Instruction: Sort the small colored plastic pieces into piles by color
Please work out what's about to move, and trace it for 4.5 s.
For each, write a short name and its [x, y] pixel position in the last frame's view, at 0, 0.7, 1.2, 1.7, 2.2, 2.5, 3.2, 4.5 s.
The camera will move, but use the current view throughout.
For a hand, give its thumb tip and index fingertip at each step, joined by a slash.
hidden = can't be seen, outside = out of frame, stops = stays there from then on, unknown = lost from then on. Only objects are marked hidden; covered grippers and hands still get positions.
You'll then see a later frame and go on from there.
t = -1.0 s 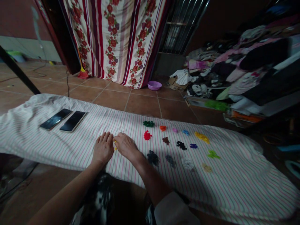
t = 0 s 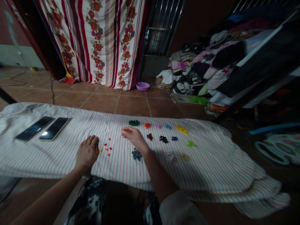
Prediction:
small yellow plastic piece: [123, 131] [159, 123] [188, 132] hidden hidden hidden hidden hidden
small yellow plastic piece: [101, 151] [101, 151] [101, 151] [101, 151] [101, 151] [101, 151] [101, 151] [116, 133]
right hand: [122, 132]/[122, 131] [158, 124]/[159, 122] [189, 131]/[190, 132] unknown

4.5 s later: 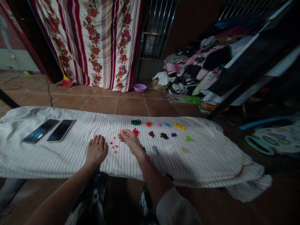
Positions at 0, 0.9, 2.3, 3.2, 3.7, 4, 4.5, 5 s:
small yellow plastic piece: [121, 131] [143, 131] [189, 131] hidden hidden hidden hidden hidden
right hand: [119, 132]/[121, 133] [145, 130]/[143, 131] [189, 133]/[188, 131] [187, 132]/[187, 128] [186, 131]/[186, 127] unknown

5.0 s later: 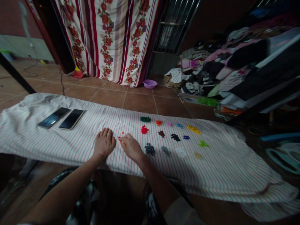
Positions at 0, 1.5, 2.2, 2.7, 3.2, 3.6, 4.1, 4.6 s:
small orange plastic piece: [120, 142] [133, 129] [158, 122] [165, 122] [162, 125] hidden hidden hidden
right hand: [121, 142]/[118, 140] [135, 132]/[131, 130] [158, 123]/[156, 121] [165, 123]/[162, 122] [164, 125]/[161, 124] [164, 125]/[160, 123] [159, 121]/[156, 118] [124, 133]/[120, 133]

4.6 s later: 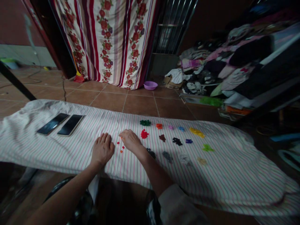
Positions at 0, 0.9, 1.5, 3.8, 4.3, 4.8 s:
small orange plastic piece: [120, 137] [138, 125] [166, 123] [161, 126] hidden hidden
right hand: [122, 138]/[119, 138] [139, 126]/[135, 125] [164, 124]/[163, 122] [161, 128]/[160, 123] unknown

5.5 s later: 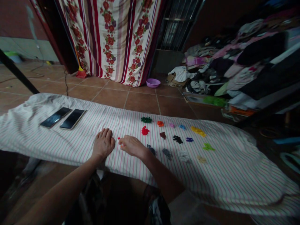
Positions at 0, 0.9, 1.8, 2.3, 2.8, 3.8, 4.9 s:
small orange plastic piece: [121, 146] [136, 131] [160, 124] [158, 125] hidden hidden hidden
small red plastic piece: [124, 143] [124, 143] [124, 143] [124, 143] [124, 143] [124, 143] [136, 128]
right hand: [122, 146]/[120, 146] [136, 133]/[135, 134] [161, 125]/[158, 122] [159, 126]/[155, 126] [163, 126]/[157, 126] [130, 136]/[128, 135] [138, 130]/[134, 130]

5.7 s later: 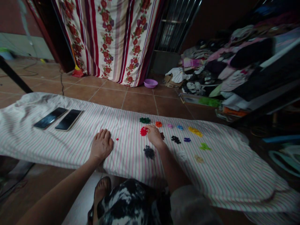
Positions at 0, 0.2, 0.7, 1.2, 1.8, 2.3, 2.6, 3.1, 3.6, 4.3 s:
small red plastic piece: [117, 139] [117, 139] [117, 139] [117, 139] [117, 139] [116, 139] [124, 132] [143, 126] [143, 129] hidden
right hand: [150, 131]/[144, 128] [150, 130]/[143, 127] [151, 130]/[145, 125] [149, 130]/[143, 128] [125, 135]/[122, 134] [118, 140]/[116, 142] [127, 134]/[122, 134] [145, 128]/[142, 125] [145, 129]/[142, 131] [150, 130]/[145, 128]

